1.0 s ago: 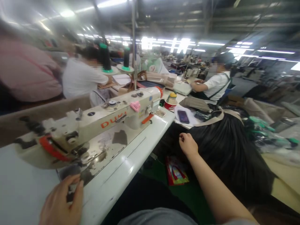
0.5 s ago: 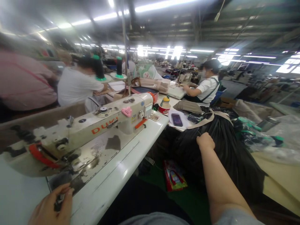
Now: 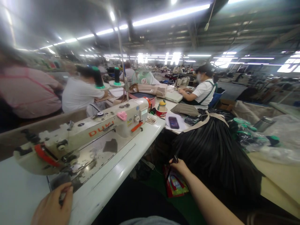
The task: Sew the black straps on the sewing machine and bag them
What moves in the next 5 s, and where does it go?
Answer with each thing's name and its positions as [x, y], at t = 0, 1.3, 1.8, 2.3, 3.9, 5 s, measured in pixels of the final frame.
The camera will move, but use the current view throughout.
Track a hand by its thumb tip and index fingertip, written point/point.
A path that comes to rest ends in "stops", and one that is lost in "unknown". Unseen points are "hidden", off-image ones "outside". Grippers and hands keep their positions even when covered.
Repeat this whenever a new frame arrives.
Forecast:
black strap: [170, 171] [146, 135] [83, 189] [79, 184] [62, 179] [62, 184]
small thread snips: hidden hidden hidden [92, 190] [70, 190] outside
right hand: [170, 155]/[173, 158] [138, 158]/[142, 162] [96, 203]/[90, 191] [84, 196]/[84, 185] [65, 193]/[66, 196] outside

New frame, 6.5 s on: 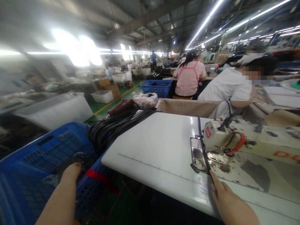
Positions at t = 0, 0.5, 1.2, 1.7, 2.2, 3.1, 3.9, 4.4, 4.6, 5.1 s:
black strap: [204, 153] [205, 154] [207, 160] [209, 163] [210, 166] [206, 160] [206, 156] [202, 144] [200, 139] [197, 129]
small thread snips: hidden hidden hidden [212, 194] [212, 195] [220, 198] [219, 200] [216, 203] stops
right hand: [215, 187]/[210, 171] [217, 187]/[211, 172] [222, 194]/[210, 174] [220, 194]/[208, 173] [220, 194]/[209, 173] [223, 196]/[215, 184] [223, 198]/[215, 189] [224, 204]/[216, 195] stops

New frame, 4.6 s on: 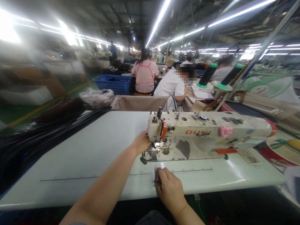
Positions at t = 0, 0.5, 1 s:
black strap: [148, 131] [146, 122] [139, 125]
left hand: [153, 137]/[156, 135] [151, 140]/[152, 138] [148, 144]/[150, 144]

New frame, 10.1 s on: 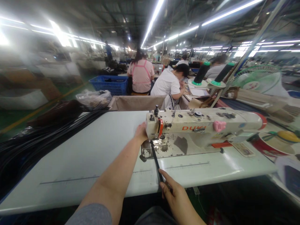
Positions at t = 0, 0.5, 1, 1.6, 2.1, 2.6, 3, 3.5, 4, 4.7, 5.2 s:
black strap: hidden hidden hidden [134, 121] [120, 131] [108, 138] [104, 141] [104, 139] [92, 134] hidden hidden
black strap: [157, 162] [155, 160] [155, 159] [154, 154] [153, 156] [153, 156] [153, 156] [148, 144] [149, 145] [148, 141] [148, 141]
small thread snips: [167, 186] [164, 182] [164, 179] [163, 171] [141, 163] [125, 161] [123, 166] [143, 158] hidden hidden hidden
right hand: [161, 181]/[159, 169] [159, 178]/[157, 167] [161, 176]/[157, 164] [161, 171]/[159, 170] [141, 160]/[138, 169] [126, 157]/[124, 168] [121, 160]/[121, 171] [147, 162]/[146, 155] [159, 165]/[154, 152] [155, 160]/[154, 150] [155, 161]/[153, 149]

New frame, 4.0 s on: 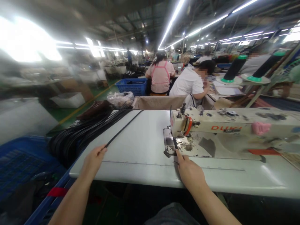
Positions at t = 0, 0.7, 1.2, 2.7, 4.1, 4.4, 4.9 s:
black strap: [174, 142] [173, 139] [173, 139] [177, 150] [174, 139] [171, 130] [166, 120]
left hand: [104, 148]/[104, 145] [56, 178]/[51, 180] [47, 177]/[35, 177] [174, 158]/[177, 149] [168, 150]/[176, 145] [170, 138]/[174, 135] [172, 136]/[174, 136]
right hand: [183, 163]/[178, 151] [180, 158]/[178, 149] [179, 160]/[177, 148] [187, 163]/[182, 158] [187, 164]/[182, 161] stops

